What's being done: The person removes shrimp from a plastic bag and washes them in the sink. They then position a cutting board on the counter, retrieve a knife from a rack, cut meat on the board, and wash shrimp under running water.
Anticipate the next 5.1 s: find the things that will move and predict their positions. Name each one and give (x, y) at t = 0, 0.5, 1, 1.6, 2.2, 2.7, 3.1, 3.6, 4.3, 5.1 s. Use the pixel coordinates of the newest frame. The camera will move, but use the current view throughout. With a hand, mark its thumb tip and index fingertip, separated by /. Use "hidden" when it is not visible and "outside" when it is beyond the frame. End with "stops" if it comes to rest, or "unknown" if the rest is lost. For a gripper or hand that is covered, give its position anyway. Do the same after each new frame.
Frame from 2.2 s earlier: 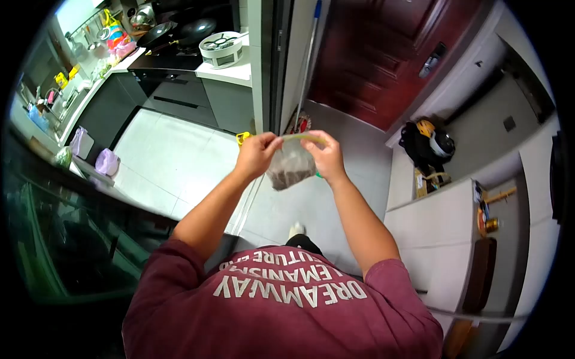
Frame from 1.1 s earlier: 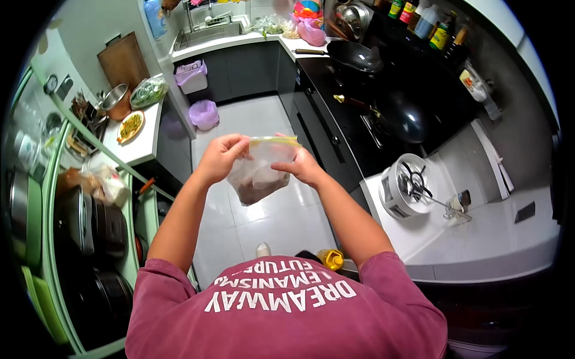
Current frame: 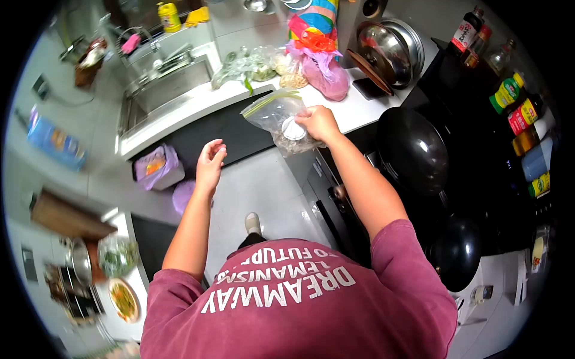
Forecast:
clear zip bag of shrimp: (286, 126) (298, 77) (308, 67) (303, 66) (308, 74) (311, 77) (307, 76) (265, 49) (202, 72) (199, 84)
clear zip bag of meat: (287, 122) (301, 81) (308, 74) stops
left hand: (222, 148)/(222, 141) (282, 92)/(284, 86) (297, 102)/(301, 95) (289, 72)/(291, 73) (305, 66)/(308, 72) (308, 68)/(308, 72) (305, 68)/(304, 71) (256, 44)/(257, 47) (190, 79)/(188, 83) (192, 87)/(195, 87)
right hand: (296, 121)/(300, 118) (306, 73)/(313, 77) (322, 66)/(329, 61) (316, 60)/(317, 60) (313, 70)/(315, 72) (307, 70)/(313, 74) (305, 71)/(308, 76) (269, 44)/(273, 48) (217, 63)/(221, 65) (209, 87)/(209, 89)

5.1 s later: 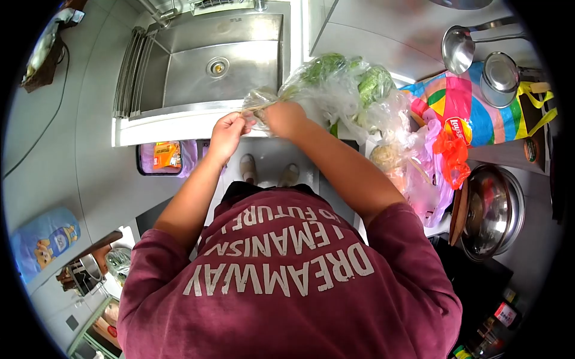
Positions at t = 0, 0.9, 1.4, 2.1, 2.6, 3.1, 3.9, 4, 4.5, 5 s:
clear zip bag of shrimp: (258, 109) (261, 108) (277, 99) (295, 110) (279, 111) (262, 115) (285, 117) (283, 115) (264, 113) (263, 110)
raw shrimp: hidden hidden hidden hidden (312, 61) (239, 57) stops
left hand: (242, 119)/(248, 125) (249, 121)/(253, 129) (261, 96)/(263, 105) (278, 92)/(278, 102) (250, 103)/(252, 112) (242, 107)/(247, 113) (264, 112)/(267, 119) (261, 113)/(265, 121) (246, 101)/(252, 106) (245, 99)/(252, 103)
right hand: (274, 119)/(272, 118) (271, 112)/(271, 111) (290, 110)/(294, 106) (316, 114)/(319, 104) (324, 58)/(320, 51) (270, 41)/(278, 38) (291, 106)/(291, 105) (290, 109)/(290, 107) (268, 111)/(269, 105) (270, 110)/(273, 105)

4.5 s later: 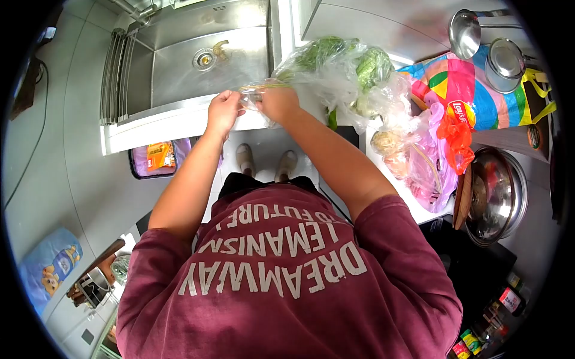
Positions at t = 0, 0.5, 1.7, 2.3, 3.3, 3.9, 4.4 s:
clear zip bag of shrimp: (257, 104) (255, 102) (253, 101) (268, 97) (285, 118) (392, 226) (413, 277)
left hand: (237, 93)/(243, 99) (236, 92)/(243, 96) (220, 95)/(225, 98) (252, 82)/(248, 75) (256, 91)/(264, 91) (408, 190)/(407, 186) (433, 256)/(434, 250)
right hand: (261, 102)/(262, 96) (263, 101)/(266, 96) (258, 70)/(237, 50) (298, 75)/(299, 71) (356, 114)/(352, 113) (427, 254)/(425, 248) (434, 292)/(433, 287)

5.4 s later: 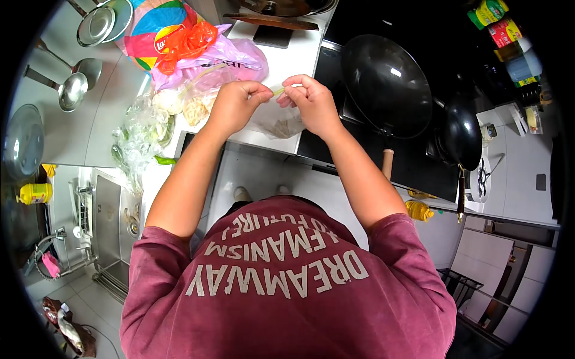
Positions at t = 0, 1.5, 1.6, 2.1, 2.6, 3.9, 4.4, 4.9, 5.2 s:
clear zip bag of shrimp: (278, 117) (274, 123) (274, 122) (274, 127) (273, 128) (263, 117) (272, 96) (263, 96) (263, 96)
left hand: (267, 95)/(266, 95) (267, 99)/(265, 97) (267, 100)/(265, 97) (270, 104)/(268, 102) (260, 120)/(255, 118) (227, 113)/(223, 111) (210, 96)/(210, 88) (187, 118)/(193, 115) (187, 114)/(195, 111)

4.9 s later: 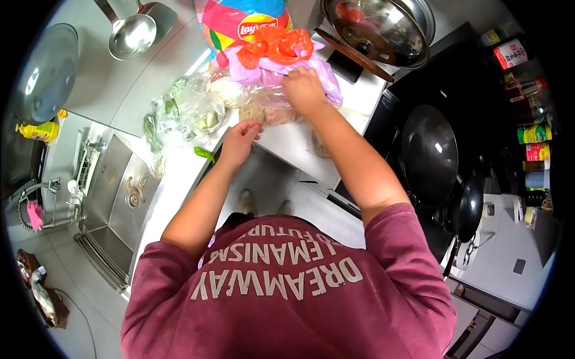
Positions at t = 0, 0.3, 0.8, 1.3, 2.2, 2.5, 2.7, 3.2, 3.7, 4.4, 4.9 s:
clear zip bag of meat: (274, 105) (281, 107) (291, 136) (295, 148) (304, 161) (288, 176) (281, 174) (261, 185) (228, 223) outside outside
left hand: (257, 127)/(262, 125) (264, 125)/(270, 124) (287, 126)/(290, 128) (297, 150)/(302, 152) (288, 147)/(290, 150) (273, 150)/(277, 155) (268, 153)/(277, 161) (242, 174)/(244, 189) (207, 216)/(211, 227) outside/(236, 356) outside
right hand: (289, 87)/(287, 85) (297, 93)/(303, 94) (298, 132)/(299, 132) (303, 158)/(309, 155) (299, 151)/(306, 151) (287, 150)/(291, 151) (277, 162)/(280, 166) (274, 156)/(282, 155) (231, 201)/(235, 188) (208, 357)/(212, 357) outside

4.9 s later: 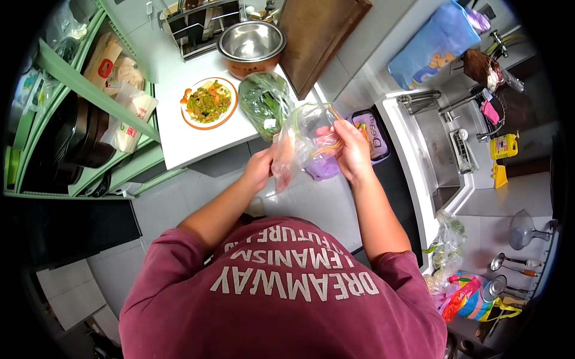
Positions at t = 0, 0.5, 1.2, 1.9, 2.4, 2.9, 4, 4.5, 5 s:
clear zip bag of meat: (303, 144) (256, 135) (189, 96) (158, 79) (169, 77) (145, 88) (152, 96) (148, 101) (139, 128)
brown pot with nested steel bowl: (252, 47) (252, 47) (252, 47) (252, 47) (249, 44) (211, 50) (164, 68) stops
orange-rimmed plate of vegetables: (209, 102) (209, 102) (209, 102) (209, 102) (209, 102) (209, 102) (209, 102) (204, 118) (204, 116)
left hand: (274, 146)/(285, 150) (232, 142)/(241, 138) (174, 121)/(176, 116) (156, 97)/(156, 95) (167, 88)/(165, 88) (151, 96)/(150, 97) (153, 108)/(153, 108) (153, 115)/(151, 116) (147, 138)/(144, 139)
right hand: (338, 122)/(331, 126) (296, 97)/(286, 104) (188, 125)/(191, 115) (211, 61)/(222, 52) (271, 41)/(270, 50) (234, 45)/(230, 50) (210, 66)/(216, 66) (222, 122)/(224, 123) (220, 121)/(219, 125)

